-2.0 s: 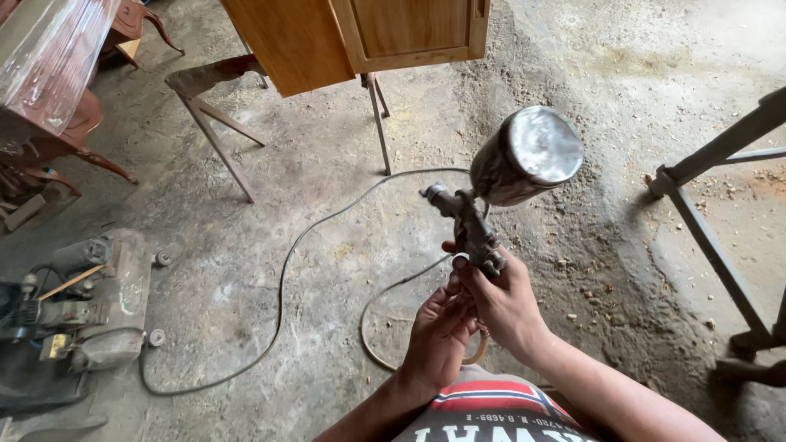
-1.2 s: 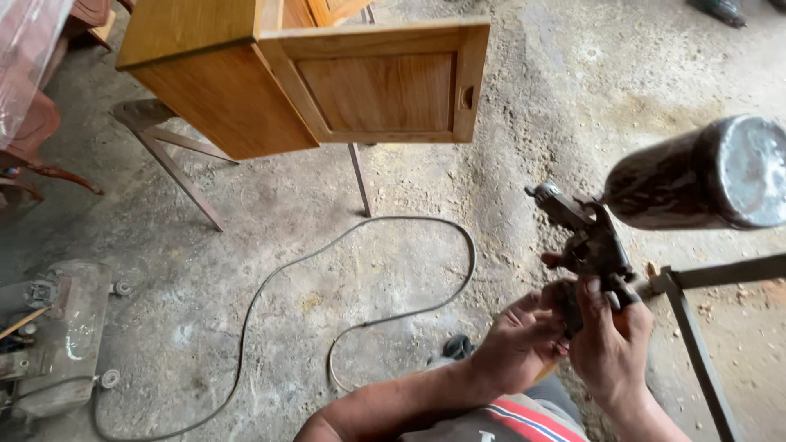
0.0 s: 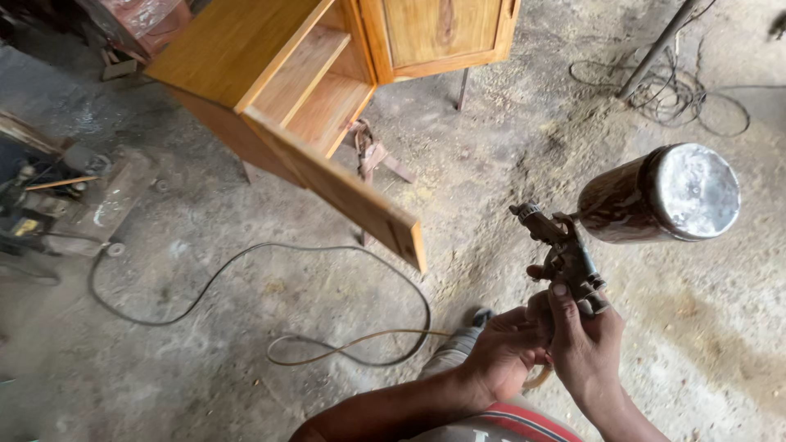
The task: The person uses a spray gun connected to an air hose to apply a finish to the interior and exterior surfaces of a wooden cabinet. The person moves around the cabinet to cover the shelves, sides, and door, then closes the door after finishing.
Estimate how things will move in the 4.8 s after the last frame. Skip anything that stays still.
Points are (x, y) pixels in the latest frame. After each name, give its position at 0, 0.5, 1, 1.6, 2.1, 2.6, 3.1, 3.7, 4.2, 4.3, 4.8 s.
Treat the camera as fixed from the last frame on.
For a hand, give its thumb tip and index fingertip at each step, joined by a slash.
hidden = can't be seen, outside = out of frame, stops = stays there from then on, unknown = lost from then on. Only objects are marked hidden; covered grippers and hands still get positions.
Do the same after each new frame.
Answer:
metal spray gun with paint cup: (580, 233) (578, 116) (490, 75) (470, 70) (468, 73) (482, 108) (442, 212) (412, 216) (412, 224) (415, 225) (418, 211)
long air hose: (350, 344) (465, 236) (478, 153) (472, 121) (469, 144) (463, 169) (433, 241) (413, 255) (397, 248) (398, 247) (458, 269)
left hand: (541, 328)/(545, 321) (565, 206)/(569, 201) (521, 136)/(507, 121) (509, 124)/(495, 114) (503, 121)/(496, 121) (494, 168)/(483, 168) (475, 240)/(463, 236) (432, 217)/(426, 213) (433, 227)/(430, 221) (433, 229)/(431, 221) (442, 215)/(440, 205)
right hand: (556, 284)/(538, 275) (574, 147)/(557, 149) (507, 95)/(502, 107) (496, 66)/(481, 84) (498, 69)/(484, 97) (508, 117)/(491, 129) (457, 221)/(446, 217) (431, 236)/(419, 232) (425, 239)/(415, 234) (427, 238)/(418, 234) (429, 227)/(432, 230)

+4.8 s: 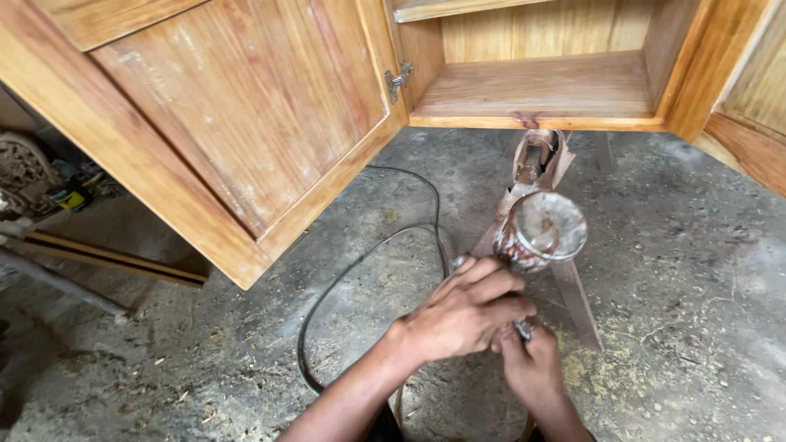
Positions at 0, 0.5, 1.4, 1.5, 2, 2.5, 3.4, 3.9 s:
metal spray gun with paint cup: (516, 270) (523, 230) (601, 62) (598, 99) (558, 93) (540, 37) (753, 69) (494, 101)
long air hose: (399, 405) (490, 415) (490, 334) (494, 365) (454, 335) (458, 301) (493, 332) (437, 350)
left hand: (511, 328)/(532, 310) (469, 265)/(455, 241) (471, 255)/(462, 232) (470, 255)/(461, 231) (475, 263)/(465, 237) stops
right hand: (503, 325)/(498, 337) (517, 281)/(509, 274) (654, 53)/(588, 98) (638, 100)/(581, 127) (575, 125)/(542, 131) (551, 56)/(533, 72) (766, 134)/(709, 127) (479, 163)/(496, 146)

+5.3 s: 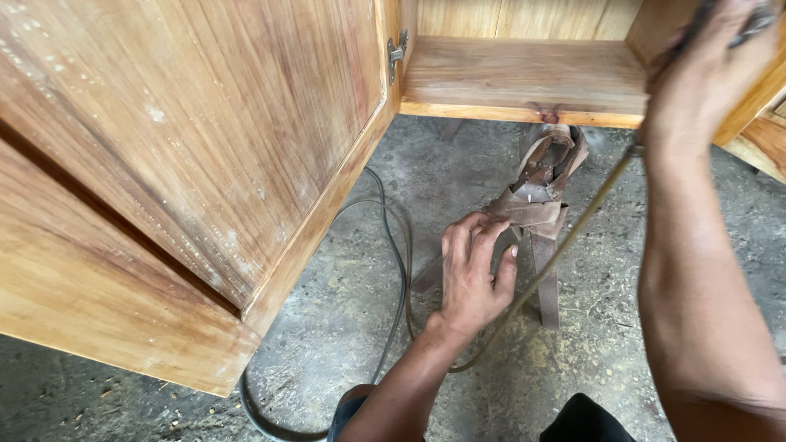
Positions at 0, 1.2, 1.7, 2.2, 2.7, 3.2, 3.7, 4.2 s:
metal spray gun with paint cup: (712, 18) (631, 65) outside outside outside outside outside outside
long air hose: (522, 298) (510, 325) (585, 293) (531, 238) (517, 260) (520, 220) (528, 233) (538, 301)
left hand: (507, 250)/(502, 219) (515, 242)/(510, 206) (513, 254)/(507, 224) (506, 246)/(501, 222) (494, 238)/(468, 215) (502, 240)/(480, 215) (502, 239)/(479, 216) (498, 241)/(473, 217)
right hand: (742, 21)/(700, 34) (649, 117)/(611, 96) outside outside outside outside outside outside

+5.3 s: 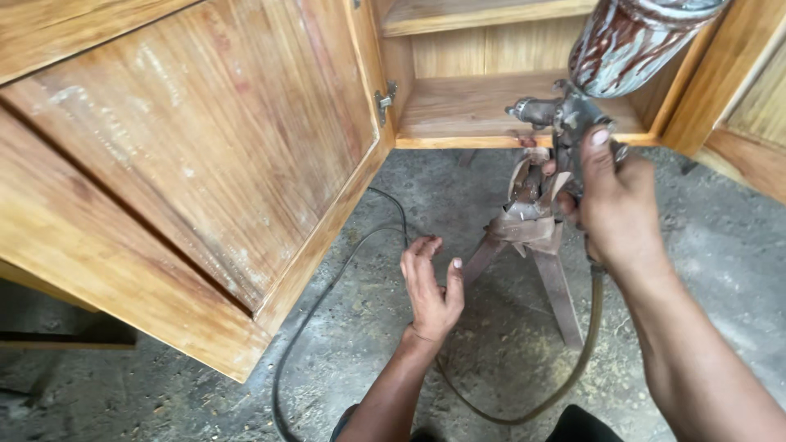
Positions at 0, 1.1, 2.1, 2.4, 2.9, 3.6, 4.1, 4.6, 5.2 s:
metal spray gun with paint cup: (583, 104) (677, 204) (489, 154) (543, 152) (513, 167) (532, 161) (517, 142) (576, 71) outside
long air hose: (540, 409) (528, 420) (498, 336) (504, 353) (500, 336) (510, 371) (503, 364) (510, 361) (596, 356)
left hand: (456, 264)/(437, 241) (474, 269)/(459, 241) (482, 268)/(468, 239) (484, 270)/(470, 240) (486, 272)/(472, 241) (472, 279)/(459, 253) (464, 274)/(452, 249) (466, 277)/(453, 250) (470, 281)/(460, 254)
right hand: (592, 131)/(560, 161) (665, 255)/(652, 246) (486, 175)/(496, 172) (534, 173)/(534, 169) (510, 206)/(513, 186) (548, 185)/(520, 182) (533, 139)/(517, 141) (586, 88)/(565, 104) outside/(630, 26)

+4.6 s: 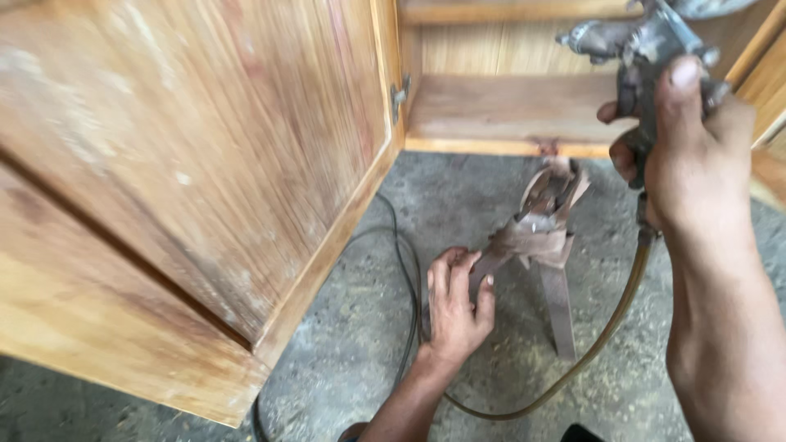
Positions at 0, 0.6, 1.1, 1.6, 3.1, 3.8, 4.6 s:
metal spray gun with paint cup: (657, 52) outside outside outside outside outside outside
long air hose: (559, 383) (651, 377) (665, 339) (571, 314) (654, 421) (598, 314) (608, 377)
left hand: (486, 281)/(474, 251) (486, 284)/(478, 255) (490, 283)/(480, 253) (498, 282)/(488, 251) (525, 258)/(518, 228) (532, 251)/(524, 220) (536, 253)/(529, 223)
right hand: (677, 70)/(631, 92) outside/(718, 2) outside/(727, 10) outside outside outside outside

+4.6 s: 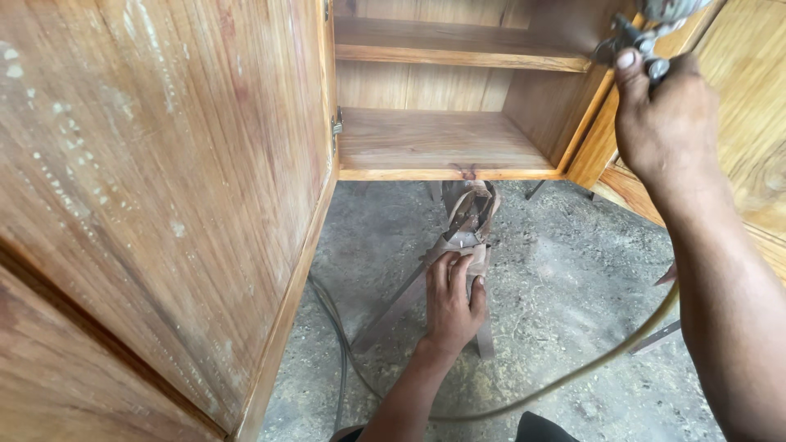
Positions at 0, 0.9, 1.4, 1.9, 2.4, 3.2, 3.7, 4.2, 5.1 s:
metal spray gun with paint cup: (639, 43) (611, 181) (668, 26) (543, 80) (555, 266) (589, 58) (454, 39) (544, 44) (472, 55)
long air hose: (571, 374) (364, 371) (572, 350) (541, 357) (630, 435) (528, 340) (483, 299) (496, 326) (466, 276)
left hand: (478, 283)/(467, 257) (478, 283)/(467, 256) (474, 289)/(463, 261) (476, 291)/(462, 261) (560, 314)/(597, 305) (460, 311)/(447, 285) (472, 315)/(460, 288) (474, 317)/(463, 285) (480, 318)/(469, 288)
right hand: (623, 63)/(657, 92) (601, 218)/(630, 230) (660, 29)/(643, 79) (556, 111)/(524, 138) (557, 322)/(558, 312) (595, 66)/(572, 101) (466, 46)/(457, 76) (541, 63)/(538, 80) (491, 84)/(472, 79)

